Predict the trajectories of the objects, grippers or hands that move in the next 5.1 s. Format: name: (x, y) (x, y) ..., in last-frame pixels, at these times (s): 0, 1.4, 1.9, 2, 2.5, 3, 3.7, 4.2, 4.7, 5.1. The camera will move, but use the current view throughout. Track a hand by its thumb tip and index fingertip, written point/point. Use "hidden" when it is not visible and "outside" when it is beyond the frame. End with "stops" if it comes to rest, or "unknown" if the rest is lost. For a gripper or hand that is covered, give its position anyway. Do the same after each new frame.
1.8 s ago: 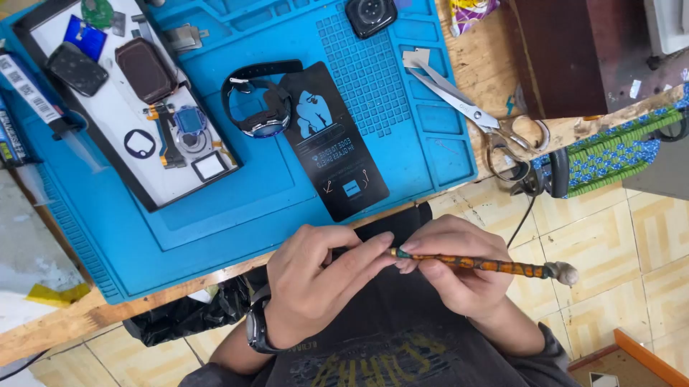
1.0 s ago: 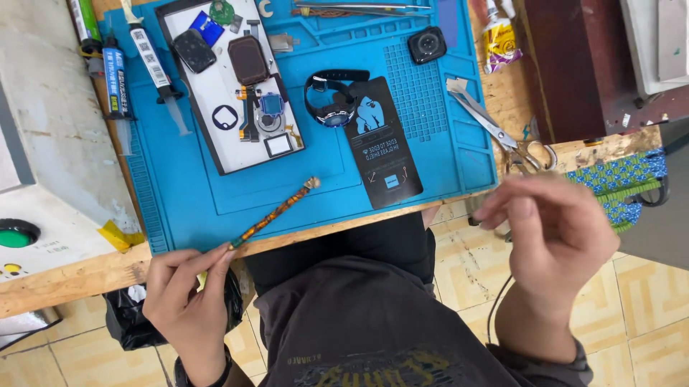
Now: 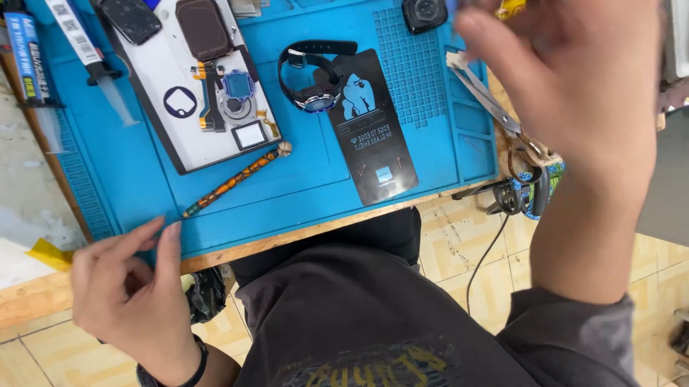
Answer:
left hand: (172, 217)/(153, 220) (374, 177)/(369, 171) stops
right hand: (462, 7)/(480, 13) (438, 166)/(434, 151) (438, 163)/(435, 149) (431, 163)/(430, 148) (438, 162)/(437, 147) (433, 162)/(432, 147) (432, 149)/(435, 142) (436, 152)/(435, 146) stops

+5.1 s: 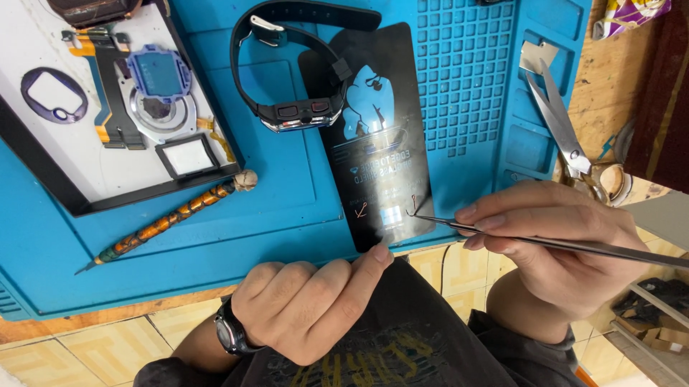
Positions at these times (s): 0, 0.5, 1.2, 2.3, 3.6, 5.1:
long metal tweezers: (556, 243) (578, 232) (558, 253) (573, 242) (572, 237) (511, 215)
left hand: (384, 254)/(381, 250) (379, 263)/(378, 255) (373, 264)/(378, 252) (367, 278)/(380, 258) (366, 277)/(379, 257) (362, 281)/(369, 261)
right hand: (494, 243)/(489, 222) (528, 235)/(504, 214) (485, 244)/(489, 224) (487, 235)/(484, 225) (489, 237)/(486, 227) (417, 183)/(439, 159)

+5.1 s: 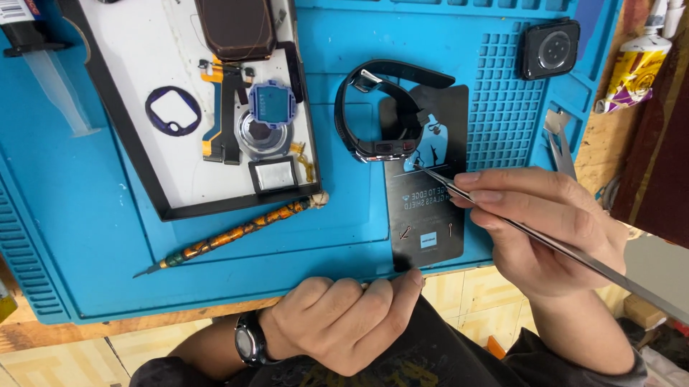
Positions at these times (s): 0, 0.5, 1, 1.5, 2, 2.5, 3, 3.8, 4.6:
long metal tweezers: (554, 245) (555, 242) (613, 245) (583, 216) (564, 217) (558, 215) stops
left hand: (417, 294)/(419, 277) (420, 294)/(420, 277) (423, 282)/(431, 267) (442, 273)/(435, 249) (445, 263)/(436, 241) (443, 264)/(435, 238) (442, 264)/(435, 239) (408, 250)/(424, 230) (446, 263)/(458, 221)
right hand: (475, 215)/(494, 197) (475, 211)/(493, 196) (574, 255)/(555, 243) (534, 232)/(515, 223) (521, 230)/(502, 223) (519, 227)/(501, 220) (517, 226)/(499, 217) (515, 232)/(501, 221) (513, 231)/(496, 219)

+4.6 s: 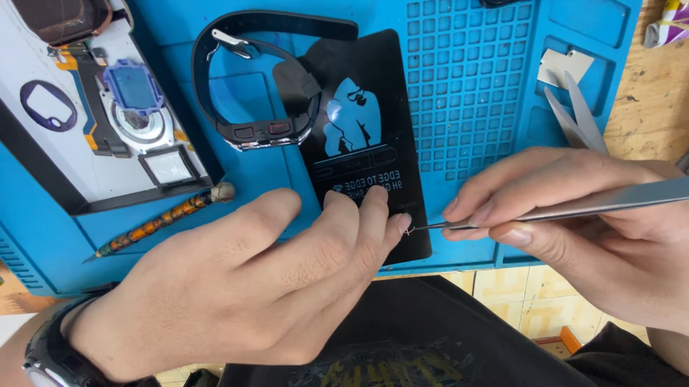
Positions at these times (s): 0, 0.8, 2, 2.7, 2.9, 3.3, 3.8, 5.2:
long metal tweezers: (571, 209) (565, 208) (563, 210) (563, 212) (563, 211) (565, 212) (599, 245) (495, 348)
left hand: (365, 278)/(403, 214) (362, 268)/(391, 206) (366, 269)/(403, 213) (362, 272)/(396, 216) (364, 265)/(393, 211) (349, 267)/(389, 215) (332, 302)/(353, 257) (390, 298)/(385, 254)
right hand: (505, 229)/(475, 211) (505, 227)/(471, 211) (503, 228)/(474, 213) (502, 230)/(472, 213) (501, 233)/(471, 216) (505, 239)/(479, 216) (584, 257)/(547, 234) (455, 315)/(462, 288)

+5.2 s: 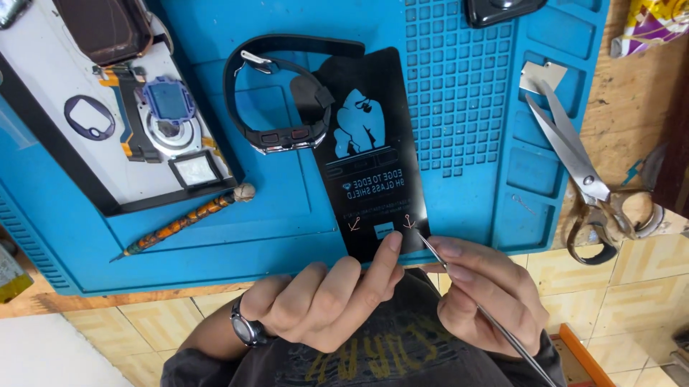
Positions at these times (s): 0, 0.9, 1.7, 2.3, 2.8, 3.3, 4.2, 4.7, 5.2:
long metal tweezers: (487, 314) (487, 300) (485, 289) (485, 289) (486, 288) (485, 287) (491, 289) stops
left hand: (401, 278)/(396, 242) (403, 270)/(403, 236) (400, 253)/(405, 226) (403, 247)/(405, 224) (398, 248)/(406, 223) (400, 249)/(404, 223) (397, 258)/(396, 211) stops
right hand: (454, 290)/(460, 269) (456, 283)/(463, 267) (458, 274)/(464, 263) (454, 273)/(462, 259) (454, 275)/(463, 259) (458, 272)/(466, 258) (465, 270)/(467, 257) stops

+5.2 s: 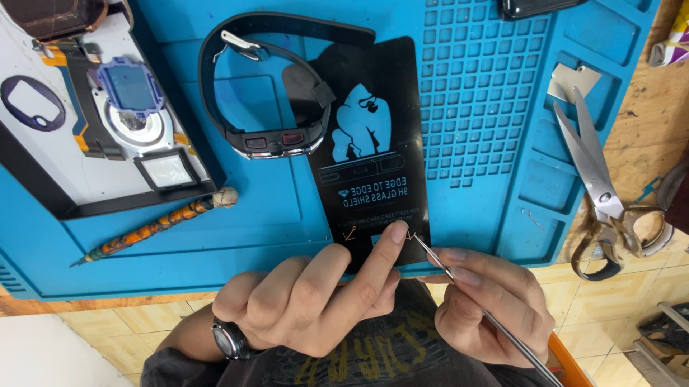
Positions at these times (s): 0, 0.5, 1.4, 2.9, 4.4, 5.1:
long metal tweezers: (491, 316) (494, 318) (508, 319) (509, 327) (505, 320) (505, 322)
left hand: (393, 283)/(397, 231) (396, 291)/(397, 241) (381, 290)/(386, 237) (393, 303)/(385, 264) (393, 311)/(393, 255) (392, 313)/(392, 256)

